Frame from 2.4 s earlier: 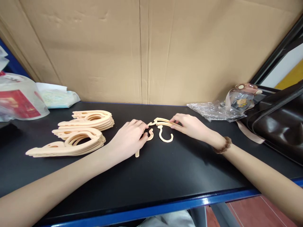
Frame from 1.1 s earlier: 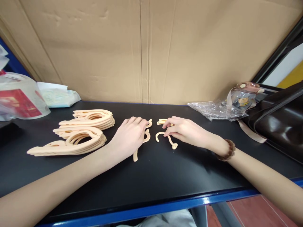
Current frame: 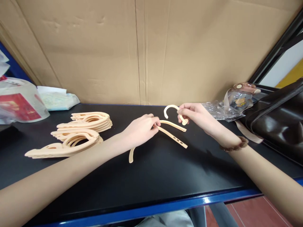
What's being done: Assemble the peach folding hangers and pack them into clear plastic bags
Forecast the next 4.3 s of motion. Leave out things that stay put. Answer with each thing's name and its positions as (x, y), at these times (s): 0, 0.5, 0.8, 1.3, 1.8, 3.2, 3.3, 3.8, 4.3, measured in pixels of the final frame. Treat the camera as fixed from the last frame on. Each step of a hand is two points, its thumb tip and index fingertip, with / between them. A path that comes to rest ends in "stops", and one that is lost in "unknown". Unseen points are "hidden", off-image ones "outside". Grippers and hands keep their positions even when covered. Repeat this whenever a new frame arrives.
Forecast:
peach hanger hook: (177, 108) (171, 111) (167, 113) (167, 111) (169, 110) (159, 126) (160, 126) (161, 125) (162, 122)
peach slotted hanger arm: (171, 136) (159, 153) (160, 159) (128, 159) (151, 135) (150, 146) (150, 146) (119, 152) (118, 152)
left hand: (156, 126)/(158, 128) (159, 121)/(156, 138) (156, 122)/(161, 130) (162, 129)/(160, 141) (160, 134)/(156, 143) (161, 144)/(149, 155) (160, 145)/(149, 156) (163, 148)/(152, 156) (163, 143)/(152, 151)
right hand: (176, 116)/(178, 121) (172, 114)/(174, 119) (166, 118)/(168, 121) (166, 119)/(165, 119) (167, 119)/(166, 118) (159, 134)/(158, 131) (159, 134)/(158, 133) (157, 135)/(160, 133) (156, 133)/(162, 129)

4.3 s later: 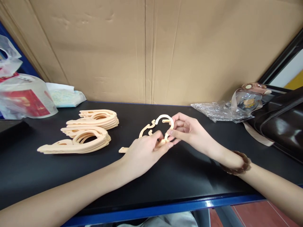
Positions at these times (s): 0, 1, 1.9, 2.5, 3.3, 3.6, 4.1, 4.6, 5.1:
peach hanger hook: (170, 120) (153, 107) (161, 115) (160, 118) (174, 117) (173, 117) hidden hidden hidden
peach slotted hanger arm: (127, 150) (144, 141) (144, 149) (146, 150) (161, 125) (164, 129) (166, 128) (166, 130) (167, 126)
peach slotted hanger arm: (167, 121) (169, 120) (170, 134) (168, 136) (179, 124) (193, 129) (222, 139) (221, 138) (216, 136)
peach notched hanger extension: (146, 127) (146, 127) (146, 127) (146, 127) hidden hidden (153, 124) (151, 127) (151, 131)
left hand: (171, 143)/(160, 150) (156, 122)/(161, 124) (165, 134)/(171, 132) (166, 137)/(169, 136) (153, 126)/(155, 125) (159, 130)/(160, 127) (153, 119)/(155, 118) (154, 127)/(151, 132) (156, 133)/(155, 133)
right hand: (166, 132)/(171, 127) (177, 121)/(176, 127) (175, 136)/(176, 136) (172, 135)/(176, 139) (178, 124)/(185, 127) (171, 131)/(174, 123) (170, 129)/(170, 131) (169, 132)/(169, 133) (171, 128)/(171, 129)

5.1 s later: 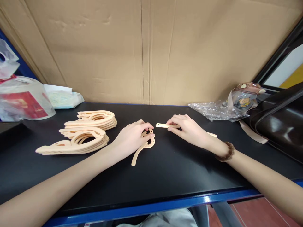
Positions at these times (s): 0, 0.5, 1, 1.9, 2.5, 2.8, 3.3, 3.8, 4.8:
peach slotted hanger arm: (164, 125) (164, 128) (164, 128) (163, 129) (162, 134) (162, 135) (162, 137) (162, 134) (160, 129)
peach slotted hanger arm: (211, 134) (205, 133) (208, 134) (207, 134) (206, 135) (206, 134) (206, 135) (210, 135) (198, 125)
peach notched hanger extension: (148, 131) (147, 131) (148, 132) (149, 131) (151, 136) (152, 138) hidden hidden (124, 121)
left hand: (153, 133)/(153, 133) (149, 133)/(150, 129) (147, 135)/(152, 129) (159, 135)/(146, 138) (160, 136)/(148, 142) (159, 138)/(149, 145) (159, 139)/(150, 146) (161, 137)/(153, 139) (149, 127)/(150, 127)
right hand: (168, 128)/(168, 129) (165, 131)/(165, 130) (165, 131)/(166, 130) (164, 133)/(166, 133) (165, 136)/(165, 136) (165, 139)/(165, 138) (165, 140)/(166, 139) (166, 140)/(166, 138) (164, 134)/(169, 135)

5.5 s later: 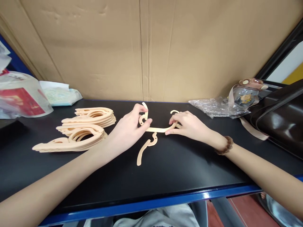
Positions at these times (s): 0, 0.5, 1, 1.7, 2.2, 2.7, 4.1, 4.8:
peach hanger hook: (175, 112) (170, 113) (169, 115) (156, 122) (148, 124) (142, 130) hidden hidden
peach slotted hanger arm: (160, 130) (162, 131) (160, 129) (149, 126) (144, 133) (131, 144) (132, 126) (129, 127)
peach slotted hanger arm: (200, 122) (201, 123) (193, 123) (185, 123) (160, 133) (152, 139) (152, 142) (154, 139)
peach notched hanger extension: (144, 114) (150, 128) hidden hidden hidden hidden hidden hidden
peach notched hanger extension: (146, 145) (146, 145) (146, 145) (146, 145) (173, 146) (177, 133) (176, 136) (174, 137)
left hand: (149, 120)/(147, 114) (151, 131)/(156, 123) (145, 126)/(153, 129) (144, 124)/(149, 124) (146, 124)/(138, 123) (130, 126)/(139, 121) (157, 144)/(153, 141) (158, 141)/(154, 140)
right hand: (165, 133)/(173, 128) (163, 135)/(172, 128) (167, 130)/(169, 121) (160, 141)/(151, 136) (162, 141)/(169, 143) (176, 136)/(175, 134) (176, 141)/(171, 134) (174, 142)/(169, 136)

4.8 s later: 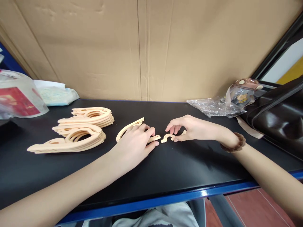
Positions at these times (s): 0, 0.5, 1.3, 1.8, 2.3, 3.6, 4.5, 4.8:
peach hanger hook: hidden hidden (142, 122) (142, 119) (143, 120) (144, 123) (141, 120) (136, 121)
peach slotted hanger arm: (128, 127) (124, 126) (129, 121) (125, 119) (127, 119) (128, 119) (128, 121) (127, 123)
peach slotted hanger arm: (153, 139) (153, 138) (157, 134) (157, 129) (158, 131) (160, 134) (162, 134) (165, 132)
peach notched hanger extension: (173, 136) (169, 130) (166, 129) (167, 127) (170, 131) (171, 136) (179, 126) (180, 122)
left hand: (157, 141)/(153, 140) (156, 138)/(153, 137) (162, 135)/(154, 137) (159, 130)/(153, 134) (159, 131)/(153, 135) (162, 135)/(156, 138) (160, 137)/(156, 136) (156, 135)/(156, 133)
right hand: (172, 141)/(167, 135) (172, 126)/(169, 131) (168, 133)/(162, 131) (169, 131)/(164, 129) (169, 134)/(167, 133) (168, 146)/(167, 139) (172, 137)/(171, 134) (177, 127)/(175, 129)

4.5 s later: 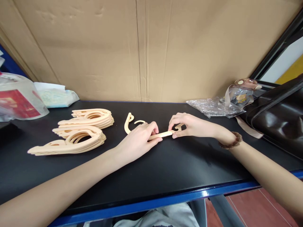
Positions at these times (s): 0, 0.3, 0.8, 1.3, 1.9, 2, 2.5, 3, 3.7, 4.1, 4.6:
peach hanger hook: (141, 121) (136, 122) hidden hidden (164, 122) (166, 123) (161, 126) (161, 132) hidden hidden hidden
peach slotted hanger arm: (127, 122) (126, 124) (127, 125) (128, 125) (149, 131) (151, 133) (152, 134) (154, 143) hidden hidden hidden
peach slotted hanger arm: (161, 135) (164, 133) (164, 132) (164, 133) (171, 129) (171, 129) (165, 127) (165, 131) hidden hidden hidden
peach notched hanger extension: (178, 127) (179, 122) (175, 117) (173, 127) hidden hidden hidden hidden hidden hidden hidden
left hand: (160, 138)/(156, 137) (156, 135)/(155, 134) (148, 134)/(155, 131) (151, 133)/(156, 126) (147, 130)/(153, 124) (143, 131)/(153, 124) (152, 135)/(159, 123) (162, 149)/(166, 133) (96, 129)/(87, 123) (80, 143)/(81, 137) (108, 136)/(110, 123)
right hand: (172, 137)/(171, 135) (176, 128)/(175, 130) (179, 124)/(177, 129) (169, 136)/(162, 127) (177, 118)/(175, 118) (173, 121)/(172, 122) (165, 138)/(159, 125) (168, 127)/(168, 124) (167, 128)/(167, 130) stops

